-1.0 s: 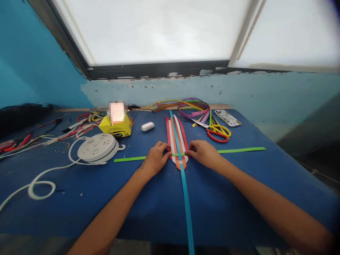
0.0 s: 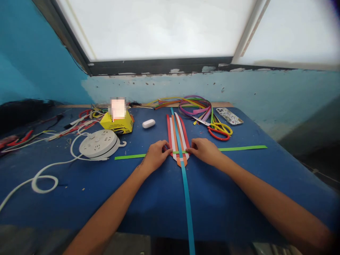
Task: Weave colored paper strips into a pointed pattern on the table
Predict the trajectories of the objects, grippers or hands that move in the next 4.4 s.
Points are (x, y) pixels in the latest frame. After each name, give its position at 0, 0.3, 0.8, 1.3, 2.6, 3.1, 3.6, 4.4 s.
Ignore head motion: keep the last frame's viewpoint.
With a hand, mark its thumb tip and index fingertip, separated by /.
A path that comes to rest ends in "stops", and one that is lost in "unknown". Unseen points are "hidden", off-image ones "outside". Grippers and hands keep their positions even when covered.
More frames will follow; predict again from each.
green paper strip: (183, 152) (184, 152) (184, 152) (184, 152) (191, 150) stops
left hand: (171, 150)/(170, 150) (172, 150)/(175, 149) (170, 152)/(181, 152) (170, 152)/(181, 152) (172, 155)/(185, 151) (186, 145)/(193, 138) (187, 149)/(194, 144) unknown
right hand: (187, 149)/(194, 151) (187, 149)/(194, 151) (187, 150)/(194, 152) (187, 150)/(194, 152) (177, 189)/(177, 173) (179, 188)/(178, 170) (180, 185)/(181, 171) (181, 183)/(181, 169)

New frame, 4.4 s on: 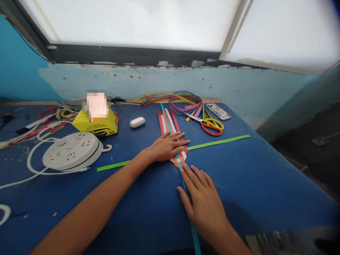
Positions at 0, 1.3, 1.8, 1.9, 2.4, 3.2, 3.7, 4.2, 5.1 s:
right hand: (181, 187)/(179, 170) (175, 186)/(177, 169) (175, 186)/(177, 169) (176, 185)/(178, 168) (179, 187)/(181, 170) (176, 184)/(178, 168) (176, 184)/(177, 167) (186, 157)/(181, 158) (184, 174)/(181, 164)

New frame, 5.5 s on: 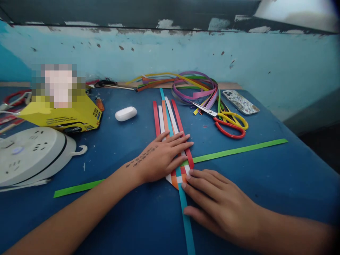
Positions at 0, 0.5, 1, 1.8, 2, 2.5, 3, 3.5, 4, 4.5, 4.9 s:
right hand: (187, 209)/(181, 188) (188, 205)/(181, 188) (188, 204)/(184, 188) (191, 198)/(184, 184) (190, 196)/(185, 188) (193, 195)/(184, 189) (191, 195)/(189, 191) (188, 182)/(186, 175) (183, 186)/(183, 176) (187, 177)/(184, 177) (189, 174)/(186, 178)

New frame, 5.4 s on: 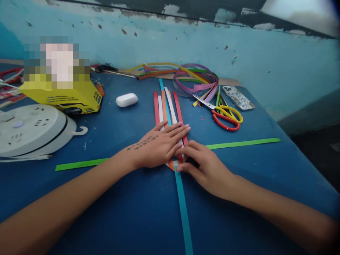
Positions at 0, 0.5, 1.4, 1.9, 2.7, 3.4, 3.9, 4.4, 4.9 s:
green paper strip: (209, 147) (209, 147) (209, 147) (209, 147) (209, 147) (209, 147) (209, 147) (182, 151) (183, 152)
left hand: (183, 145)/(191, 130) (181, 141)/(190, 127) (178, 141)/(191, 130) (178, 142)/(191, 130) (177, 142)/(189, 130) (181, 141)/(188, 137) (175, 142)/(180, 145) (173, 151)/(175, 149) (172, 151)/(183, 153)
right hand: (177, 165)/(175, 160) (173, 169)/(174, 164) (178, 170)/(179, 159) (178, 168)/(180, 162) (162, 203)/(171, 161) (164, 194)/(171, 165) stops

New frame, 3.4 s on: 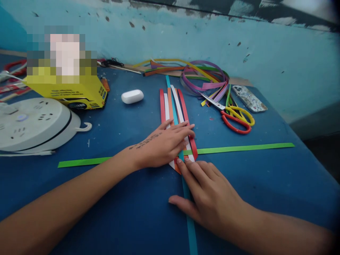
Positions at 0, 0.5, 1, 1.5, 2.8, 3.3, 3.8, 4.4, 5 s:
left hand: (189, 142)/(196, 138) (183, 143)/(187, 146) (180, 153)/(182, 150) (179, 152)/(191, 155) (175, 153)/(185, 162) (173, 154)/(184, 163) (172, 152)/(186, 162) (177, 155)/(189, 159) (171, 152)/(188, 162)
right hand: (170, 199)/(178, 167) (171, 199)/(177, 166) (171, 197)/(178, 166) (172, 196)/(178, 168) (172, 196)/(178, 168) (197, 165)/(184, 161) (195, 153)/(189, 151) (194, 155)/(189, 156) (193, 154)/(191, 154)

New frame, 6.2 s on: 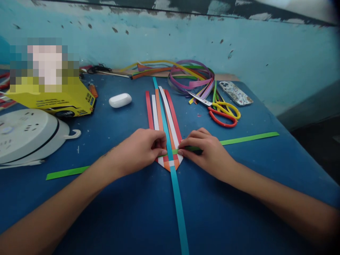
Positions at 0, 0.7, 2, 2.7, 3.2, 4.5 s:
left hand: (164, 151)/(163, 152) (155, 150)/(165, 157) (151, 151)/(159, 154) (183, 172)/(174, 152) (181, 171)/(175, 153) (188, 170)/(176, 151)
right hand: (179, 151)/(179, 151) (179, 153)/(176, 151) (178, 155)/(176, 152) (188, 154)/(177, 153) (183, 151)/(177, 150) (177, 148)/(170, 128)

